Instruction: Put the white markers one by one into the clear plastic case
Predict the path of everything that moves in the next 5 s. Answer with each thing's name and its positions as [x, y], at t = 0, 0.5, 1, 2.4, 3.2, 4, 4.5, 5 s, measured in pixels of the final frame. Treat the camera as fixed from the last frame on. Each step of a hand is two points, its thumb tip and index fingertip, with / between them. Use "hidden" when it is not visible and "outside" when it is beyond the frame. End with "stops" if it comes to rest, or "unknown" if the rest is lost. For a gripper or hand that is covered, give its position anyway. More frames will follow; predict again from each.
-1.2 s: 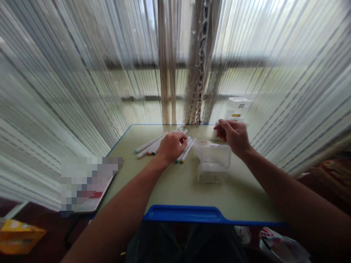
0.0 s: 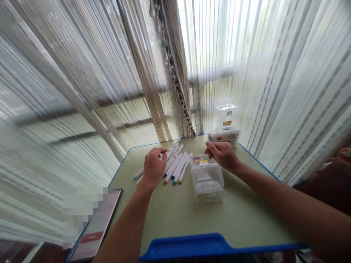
white marker: hidden hidden [158, 160] [191, 146] [191, 147] stops
left hand: [164, 154]/[168, 152] [155, 158]/[156, 158] [159, 158]/[160, 161] [180, 146]/[184, 147] [184, 148]/[185, 148] [184, 150]/[184, 147] [186, 150]/[186, 147] [186, 149]/[186, 149]
right hand: [205, 142]/[205, 155] [204, 144]/[205, 157] [204, 144]/[205, 157] [207, 140]/[205, 140] [206, 142]/[204, 142] [204, 145]/[203, 142] [203, 146]/[203, 143] [203, 145]/[204, 145]

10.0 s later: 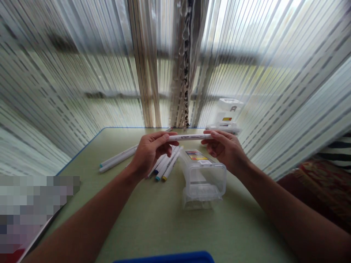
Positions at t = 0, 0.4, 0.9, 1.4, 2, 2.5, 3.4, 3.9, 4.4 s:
left hand: [172, 137]/[178, 136] [170, 134]/[176, 134] [169, 133]/[175, 134] [172, 137]/[177, 139] [179, 143]/[175, 143] [179, 142]/[177, 142] [173, 138]/[175, 135] [181, 143]/[178, 141] [182, 145]/[179, 142]
right hand: [210, 133]/[205, 134] [212, 132]/[205, 132] [213, 132]/[205, 132] [210, 135]/[204, 134] [201, 143]/[203, 139] [203, 139]/[203, 138] [212, 133]/[204, 133] [203, 140]/[201, 137] [202, 141]/[202, 138]

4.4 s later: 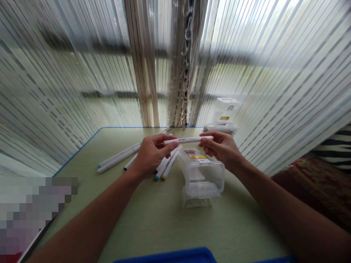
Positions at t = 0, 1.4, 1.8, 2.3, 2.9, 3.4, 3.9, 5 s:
left hand: [181, 144]/[178, 141] [169, 134]/[174, 134] [171, 135]/[174, 135] [178, 140]/[175, 139] [181, 143]/[177, 141] [178, 140]/[177, 139] [173, 136]/[176, 136] [177, 138]/[176, 137]
right hand: [200, 140]/[200, 137] [209, 133]/[202, 133] [208, 132]/[202, 133] [203, 137]/[201, 135] [201, 140]/[202, 139] [202, 139]/[202, 138] [208, 132]/[202, 134] [203, 137]/[202, 134]

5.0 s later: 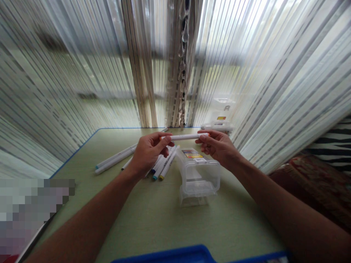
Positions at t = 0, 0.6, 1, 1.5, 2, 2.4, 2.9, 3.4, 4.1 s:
left hand: [174, 138]/[173, 137] [178, 143]/[175, 142] [175, 139]/[174, 138] [169, 134]/[172, 135] [168, 133]/[172, 135] [173, 138]/[173, 138] [177, 143]/[173, 141] [178, 144]/[173, 142] [175, 141]/[175, 139]
right hand: [199, 137]/[198, 134] [197, 141]/[199, 139] [201, 135]/[199, 135] [204, 132]/[198, 133] [204, 132]/[199, 134] [204, 133]/[201, 136] [200, 139]/[200, 139] [199, 142]/[201, 140] [200, 137]/[199, 137]

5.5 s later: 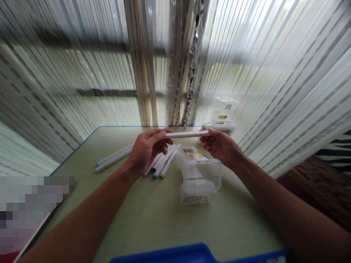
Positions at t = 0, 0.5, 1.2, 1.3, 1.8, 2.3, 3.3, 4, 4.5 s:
left hand: [169, 133]/[173, 133] [173, 137]/[173, 137] [179, 141]/[173, 141] [178, 140]/[173, 141] [172, 134]/[173, 136] [168, 134]/[172, 134] [179, 142]/[175, 139] [171, 133]/[172, 134] [168, 130]/[171, 131]
right hand: [207, 130]/[203, 132] [203, 134]/[201, 135] [200, 139]/[202, 139] [200, 138]/[202, 139] [204, 133]/[200, 133] [206, 133]/[200, 133] [197, 140]/[198, 139] [204, 134]/[199, 132] [205, 133]/[198, 132]

